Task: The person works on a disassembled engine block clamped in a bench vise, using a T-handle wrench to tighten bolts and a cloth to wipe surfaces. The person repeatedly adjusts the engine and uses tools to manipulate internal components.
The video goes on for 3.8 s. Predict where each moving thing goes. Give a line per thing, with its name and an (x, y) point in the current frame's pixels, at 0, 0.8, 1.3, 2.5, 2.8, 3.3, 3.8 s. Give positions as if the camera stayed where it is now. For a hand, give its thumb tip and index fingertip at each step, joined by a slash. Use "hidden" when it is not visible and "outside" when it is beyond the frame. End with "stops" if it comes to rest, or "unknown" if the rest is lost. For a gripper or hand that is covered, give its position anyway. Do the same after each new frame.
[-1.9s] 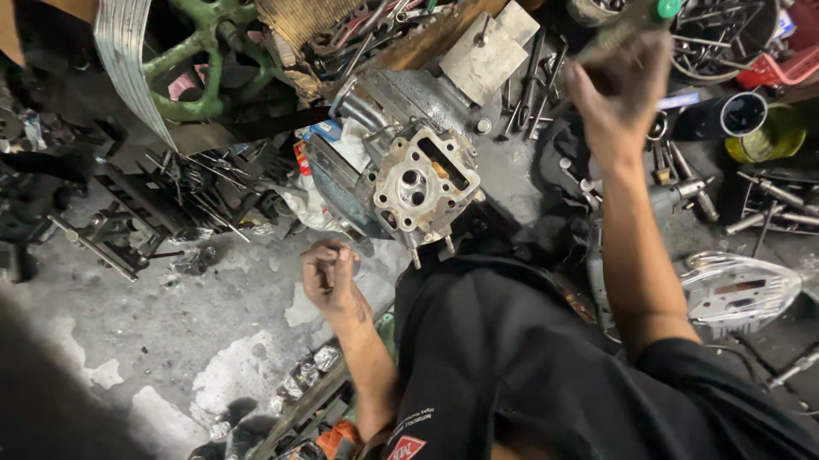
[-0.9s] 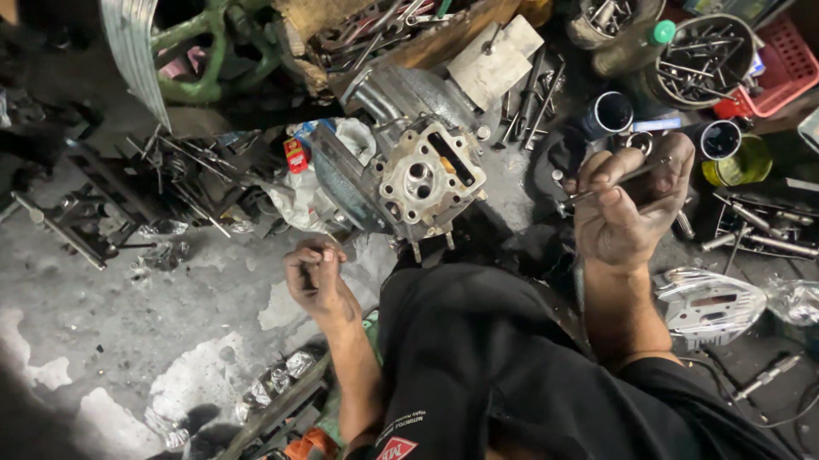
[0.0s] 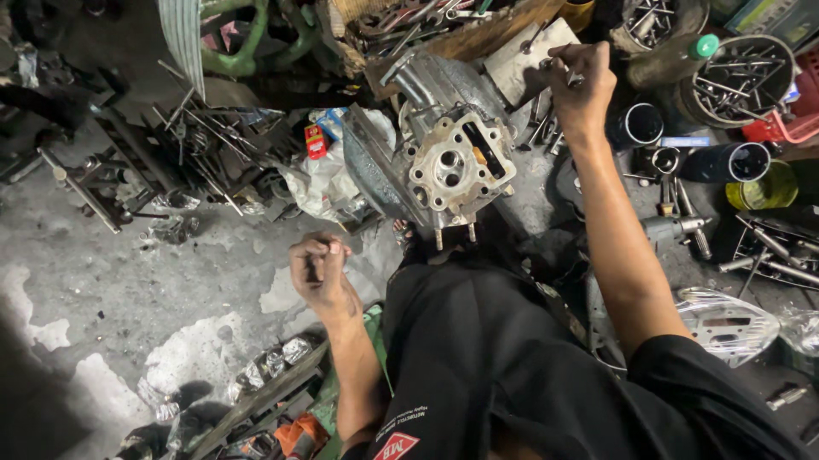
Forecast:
engine cylinder head: (458, 166) (458, 166) (471, 161) (460, 158) (458, 163) (452, 182) (434, 150)
metal vise handle: hidden hidden (395, 231) (364, 229) stops
left hand: (336, 246)/(323, 251) (399, 172)/(372, 152) (420, 222)/(416, 221) (304, 126)/(317, 131) (420, 59)/(398, 64) (354, 224)/(354, 201) (472, 249)/(471, 230)
right hand: (556, 60)/(578, 59) (524, 194)/(517, 181) (482, 203)/(466, 192) (495, 219)/(472, 189) (488, 231)/(471, 186) (505, 177)/(513, 119) (374, 166)/(389, 136)

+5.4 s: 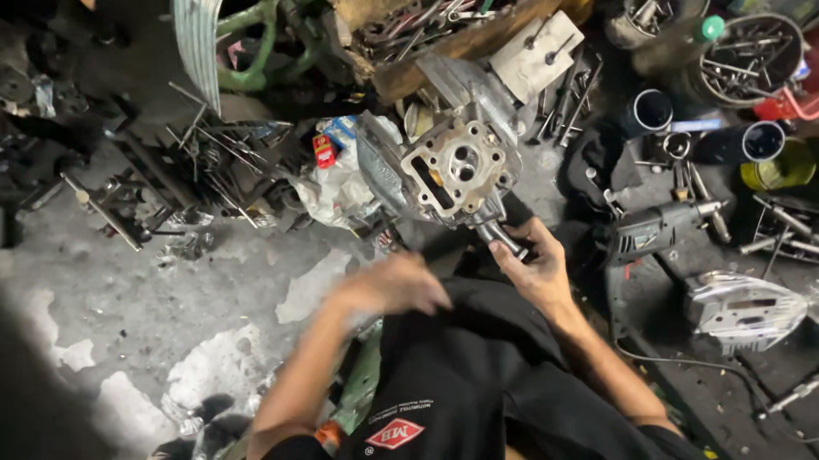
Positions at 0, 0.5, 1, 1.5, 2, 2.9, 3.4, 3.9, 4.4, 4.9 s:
engine cylinder head: (458, 166) (459, 165) (435, 177) (429, 166) (459, 172) stops
steel T-wrench shaft with cutter tip: hidden hidden hidden hidden hidden hidden (813, 243) (746, 249) (647, 229) (611, 235)
thin steel handle rod: hidden hidden hidden hidden hidden outside (791, 355) (776, 291) (691, 247) (670, 245)
metal vise handle: (379, 227) hidden hidden hidden (424, 231) hidden hidden hidden (403, 230) (403, 230)
left hand: (420, 301)/(428, 303) (449, 216)/(447, 214) (398, 172)/(419, 165) (391, 156)/(407, 158) (389, 209)/(401, 216) (756, 236)/(738, 237) (800, 228)/(773, 223) (678, 241)/(659, 266) (580, 262)/(575, 280) (530, 276)/(535, 289)
right hand: (495, 244)/(507, 239) (498, 242)/(506, 236) (476, 247)/(493, 238) (462, 238)/(486, 228) (775, 268)/(794, 257) outside (765, 394)/(783, 372) (776, 329)/(771, 309) (702, 287)/(694, 266) (679, 286)/(673, 267)

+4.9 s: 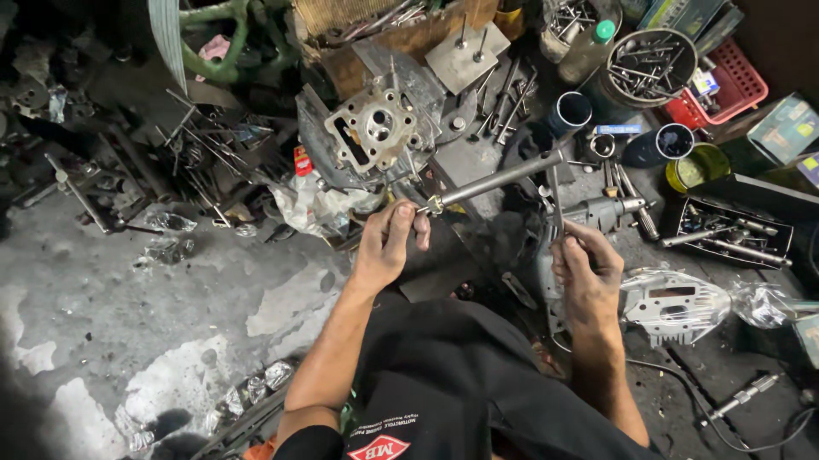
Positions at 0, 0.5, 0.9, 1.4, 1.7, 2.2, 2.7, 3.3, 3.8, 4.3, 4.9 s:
steel T-wrench shaft with cutter tip: (493, 181) (459, 177) (472, 246) (578, 168) (406, 158) (371, 119) (351, 107) (383, 127) (362, 108) (386, 131) (365, 120)
thin steel handle rod: (558, 202) (525, 202) (529, 228) (563, 203) (409, 195) (340, 176) (368, 158) (403, 135) (338, 178) (431, 89) (335, 170)
left hand: (406, 206)/(421, 229) (379, 207)/(393, 229) (407, 255)/(405, 262) (337, 243)/(328, 207) (288, 206)/(273, 180) (244, 125)/(248, 116) (291, 88)/(290, 78) (272, 76)/(275, 69) (303, 200)/(312, 186) (443, 66)/(457, 81) (306, 174)/(319, 201)
right hand: (567, 241)/(562, 224) (537, 237)/(530, 218) (515, 242)/(511, 218) (573, 185)/(578, 136) (409, 175)/(397, 141) (378, 147)/(373, 114) (359, 123)/(359, 96) (397, 107)/(414, 108) (386, 149)/(386, 115) (365, 138)/(388, 134) (371, 146)/(378, 108)

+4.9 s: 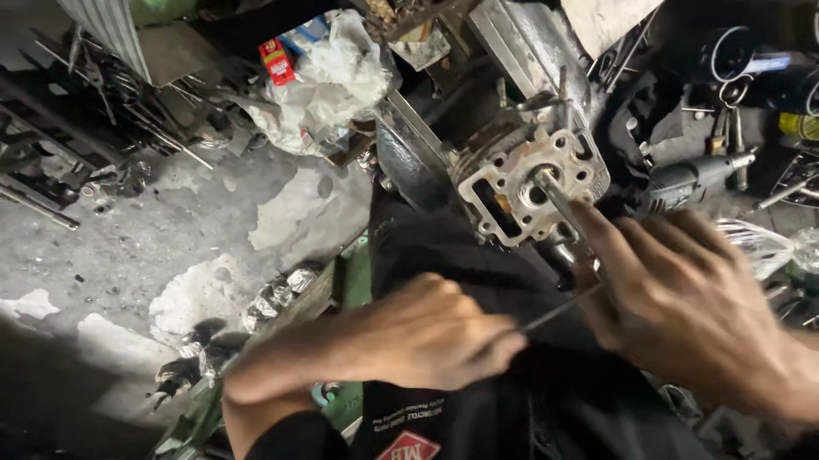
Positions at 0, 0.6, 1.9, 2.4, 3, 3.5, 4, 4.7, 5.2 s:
steel T-wrench shaft with cutter tip: (569, 217) (609, 236) (634, 231) hidden hidden (607, 144) (587, 135) (594, 135) (601, 136)
thin steel handle rod: (553, 313) (714, 223) hidden hidden hidden (541, 191) (526, 175) (536, 175) (548, 179)
left hand: (531, 338)/(506, 319) (756, 190)/(712, 172) (747, 216)/(720, 197) (457, 125)/(463, 124) (401, 204)/(405, 197) (496, 192)/(512, 178) (518, 170)/(545, 136) (519, 202)/(512, 176) (494, 250)/(488, 227)
right hand: (598, 278)/(592, 202) (581, 267)/(569, 216) (649, 242)/(578, 209) outside/(770, 375) (675, 235)/(680, 221) (578, 174)/(589, 157) (569, 162)/(575, 152) (574, 162)/(577, 152) (583, 158)/(583, 152)

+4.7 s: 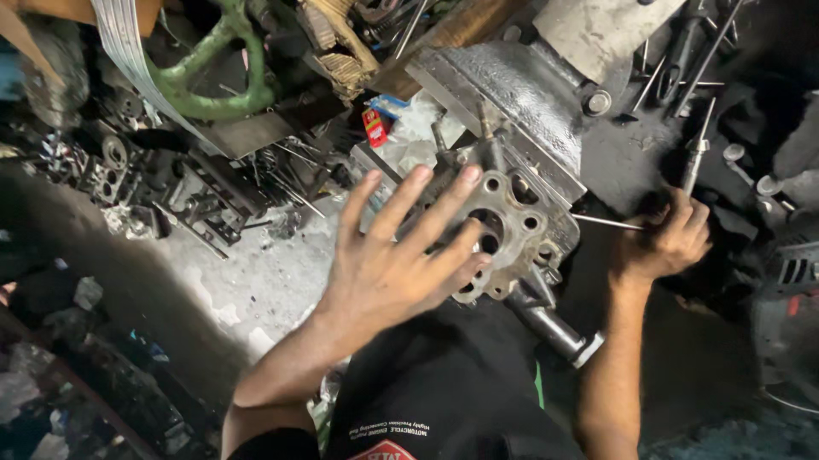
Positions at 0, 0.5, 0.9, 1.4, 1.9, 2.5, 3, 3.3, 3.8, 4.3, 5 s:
steel T-wrench shaft with cutter tip: (692, 166) (699, 167) (709, 173) (704, 183) (698, 184) (682, 177) (813, 310) (646, 452) (500, 446) (719, 421) outside
thin steel handle rod: (608, 222) (621, 227) (640, 235) hidden hidden hidden outside outside outside outside hidden
left hand: (488, 256)/(469, 224) (396, 311)/(410, 283) (433, 307)/(443, 271) (449, 260)/(407, 257) (451, 280)/(461, 249) (466, 326)/(473, 263) (452, 440)/(456, 425) outside/(574, 456) outside (753, 447)/(749, 441) outside
right hand: (664, 204)/(668, 190) (669, 199)/(675, 190) (670, 206)/(677, 197) (673, 215)/(678, 208) (666, 212)/(674, 205) (671, 211)/(681, 202) (797, 336)/outside outside outside/(614, 425) outside outside

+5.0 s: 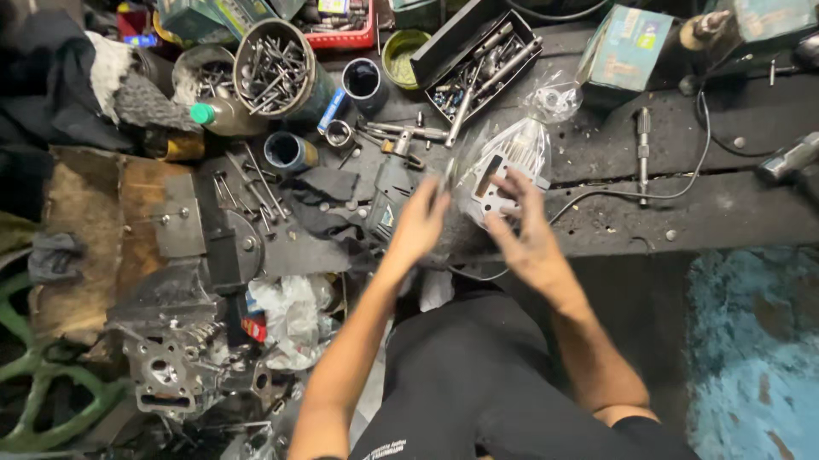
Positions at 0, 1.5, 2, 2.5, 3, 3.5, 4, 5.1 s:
black cloth: (326, 204) (357, 273) (266, 381) (164, 366) (169, 396) (188, 412) (177, 363) (188, 366)
left hand: (448, 199)/(446, 185) (308, 416)/(286, 399) (253, 433)/(241, 418) (115, 401)/(104, 407) (125, 427)/(91, 420) (146, 438)/(122, 442) (203, 409)/(169, 413) (206, 412)/(196, 421)
right hand: (486, 221)/(506, 175) (341, 274)/(348, 260) (270, 364)/(252, 372) (173, 377)/(129, 369) (145, 400)/(160, 371) (179, 401)/(178, 395) (180, 390)/(133, 373) (168, 372)/(145, 366)

